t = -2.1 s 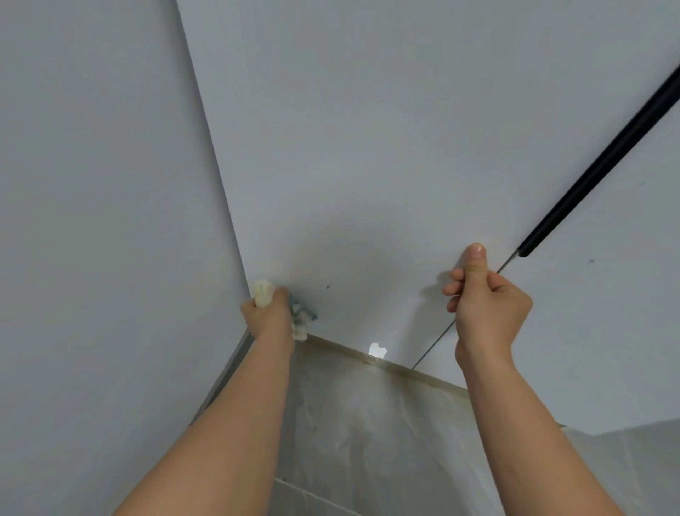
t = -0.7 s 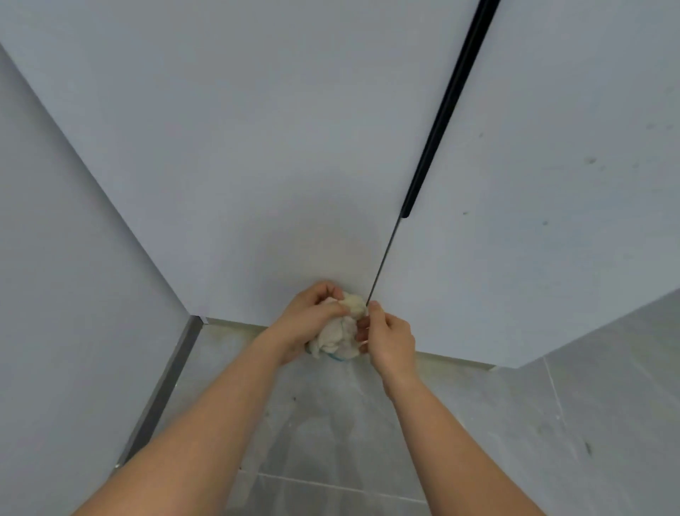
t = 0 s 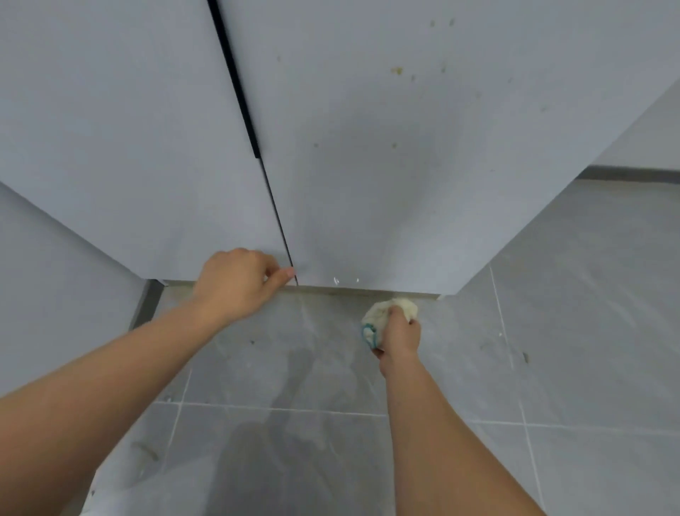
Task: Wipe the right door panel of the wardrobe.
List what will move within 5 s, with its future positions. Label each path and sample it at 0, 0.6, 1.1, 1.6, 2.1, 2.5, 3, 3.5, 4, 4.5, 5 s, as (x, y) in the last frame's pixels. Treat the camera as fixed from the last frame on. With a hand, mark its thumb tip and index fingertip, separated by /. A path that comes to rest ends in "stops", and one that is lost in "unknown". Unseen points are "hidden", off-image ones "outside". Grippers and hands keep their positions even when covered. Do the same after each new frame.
cream cleaning cloth with teal trim: (382, 317) (445, 309) (408, 288) (326, 272) (322, 241) (388, 224) (409, 220) (450, 215) (512, 206) (410, 143) (313, 155)
left hand: (293, 265)/(275, 276) (275, 213)/(248, 229) (276, 209)/(255, 229) (274, 208)/(259, 227) (264, 223)/(267, 228) (225, 163)/(248, 197) (218, 132)/(252, 171) (232, 120)/(253, 160) (223, 125)/(256, 177) (231, 134)/(254, 180) (239, 135)/(257, 175)
right hand: (387, 310)/(391, 315) (447, 312)/(451, 312) (399, 289)/(411, 285) (323, 275)/(333, 273) (327, 237)/(333, 238) (416, 209)/(412, 220) (414, 215)/(431, 206) (460, 214)/(475, 216) (531, 201)/(539, 202) (390, 150)/(408, 133) (289, 167)/(292, 156)

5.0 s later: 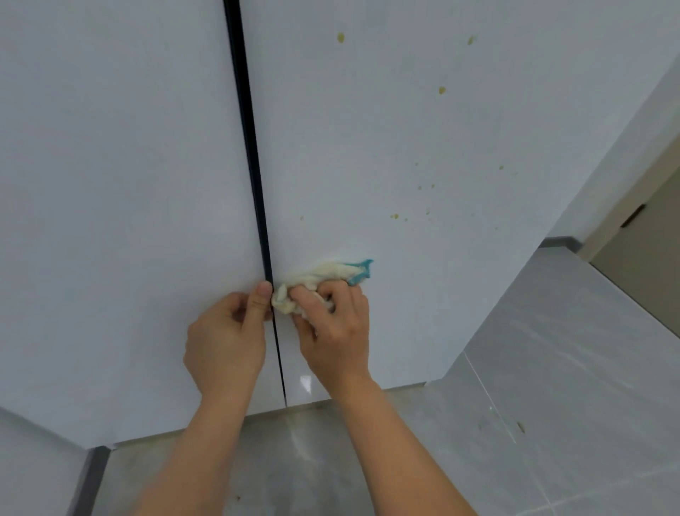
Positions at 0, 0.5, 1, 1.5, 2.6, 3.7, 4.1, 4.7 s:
cream cleaning cloth with teal trim: (319, 282) (336, 296) (327, 296) (356, 356) (379, 341) (418, 334) (423, 311) (507, 238)
left hand: (256, 278)/(266, 309) (260, 277)/(274, 309) (254, 270)/(266, 285) (275, 288)/(263, 289) (285, 295)/(261, 287) (285, 290)/(267, 286) (293, 305)/(262, 278) (301, 315)/(264, 279)
right hand: (297, 296)/(299, 286) (319, 318)/(320, 304) (308, 315)/(308, 300) (354, 379)/(347, 368) (383, 353)/(387, 347) (444, 314)/(435, 325) (454, 299)/(451, 308) (493, 218)/(520, 229)

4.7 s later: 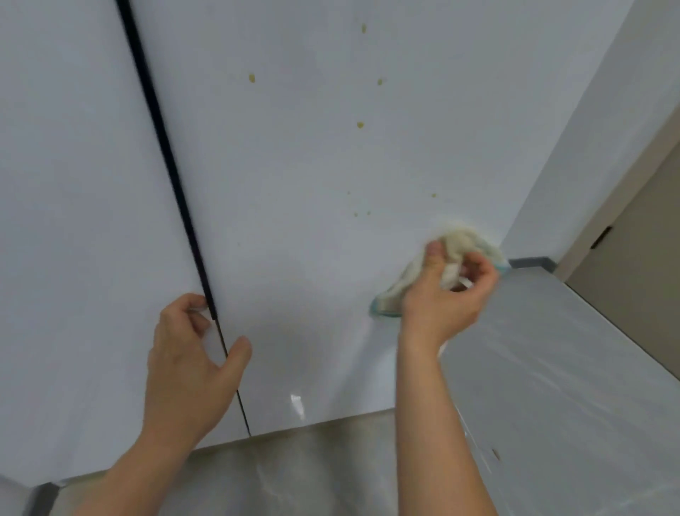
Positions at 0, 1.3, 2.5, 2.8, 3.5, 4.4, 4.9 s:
cream cleaning cloth with teal trim: (446, 261) (341, 235) (360, 233) (296, 241) (439, 241) (317, 220) (281, 188)
left hand: (244, 340)/(204, 304) (217, 331)/(190, 262) (214, 324)/(194, 261) (206, 319)/(191, 257) (260, 292)/(238, 227) (223, 266)/(163, 198) (190, 257)/(172, 197)
right hand: (432, 241)/(458, 252) (330, 240)/(348, 225) (336, 239)/(356, 226) (288, 237)/(307, 221) (444, 223)/(468, 215) (305, 221)/(321, 203) (274, 188)/(286, 165)

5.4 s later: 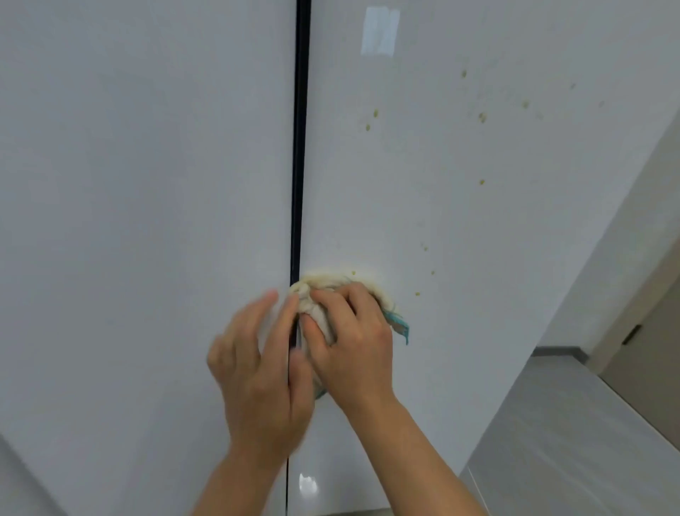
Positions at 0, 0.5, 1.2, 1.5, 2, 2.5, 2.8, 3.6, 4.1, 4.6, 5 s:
cream cleaning cloth with teal trim: (324, 300) (316, 307) (350, 309) (427, 309) (441, 275) (407, 258) (324, 266) (437, 244) (411, 215) (535, 188) (563, 121)
left hand: (293, 342)/(291, 294) (320, 166)/(305, 84) (308, 166)/(301, 79) (302, 152)/(277, 46) (300, 155)/(272, 47) (301, 155)/(274, 50) (299, 154)/(276, 49) (300, 160)/(278, 59) (300, 160)/(275, 60) (309, 159)/(282, 59) (303, 161)/(276, 62)
right hand: (316, 302)/(320, 291) (315, 304)/(318, 290) (352, 304)/(356, 290) (427, 299)/(437, 290) (446, 263)/(456, 250) (410, 249)/(420, 236) (325, 250)/(333, 240) (441, 227)/(453, 210) (408, 206)/(414, 188) (541, 165)/(549, 161) (592, 94)/(608, 81)

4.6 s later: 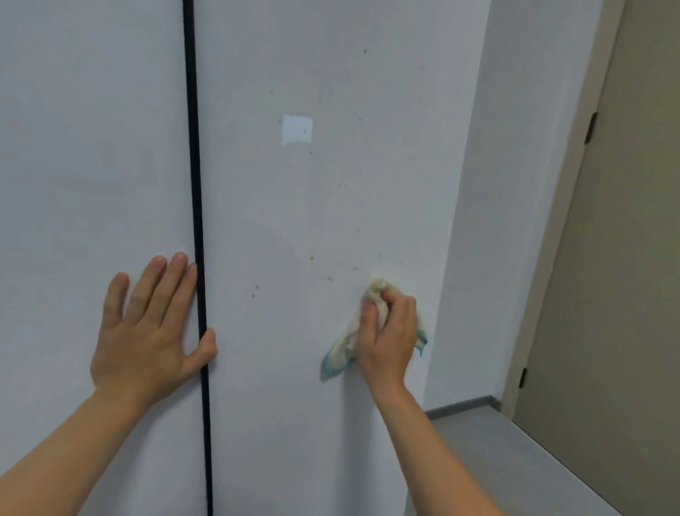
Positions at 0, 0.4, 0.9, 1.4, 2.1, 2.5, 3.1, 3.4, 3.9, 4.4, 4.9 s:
cream cleaning cloth with teal trim: (372, 316) (379, 274) (300, 286) (248, 222) (223, 187) (242, 331) (406, 253) (343, 234) (378, 213) (403, 206) (400, 201)
left hand: (206, 320)/(181, 261) (202, 323)/(177, 264) (200, 322)/(177, 264) (200, 322)/(178, 264) (169, 322)/(184, 266) (187, 318)/(184, 267) (225, 233)/(218, 181) (225, 233)/(221, 181) (219, 237)/(221, 182) stops
right hand: (372, 302)/(378, 297) (390, 259)/(397, 251) (296, 277)/(299, 269) (243, 211)/(245, 200) (217, 172)/(220, 161) (233, 327)/(234, 319) (418, 234)/(424, 233) (342, 221)/(345, 219) (378, 192)/(381, 191) (412, 186)/(415, 192) (404, 180)/(409, 182)

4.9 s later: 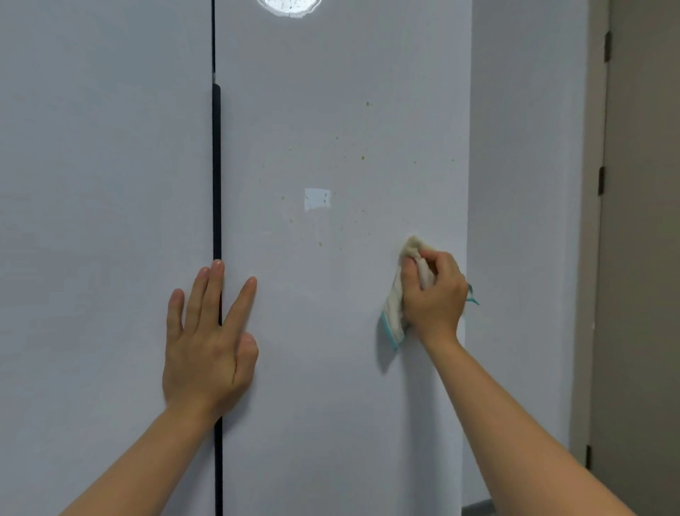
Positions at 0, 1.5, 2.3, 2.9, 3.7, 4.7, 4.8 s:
cream cleaning cloth with teal trim: (412, 279) (318, 284) (253, 183) (268, 305) (357, 217) outside outside
left hand: (240, 329)/(243, 277) (236, 331)/(217, 274) (220, 333)/(206, 277) (222, 333)/(211, 277) (247, 284)/(213, 238) outside outside
right hand: (414, 260)/(419, 261) (304, 271)/(307, 268) (239, 166)/(239, 161) (244, 292)/(252, 292) (357, 199)/(360, 199) outside outside

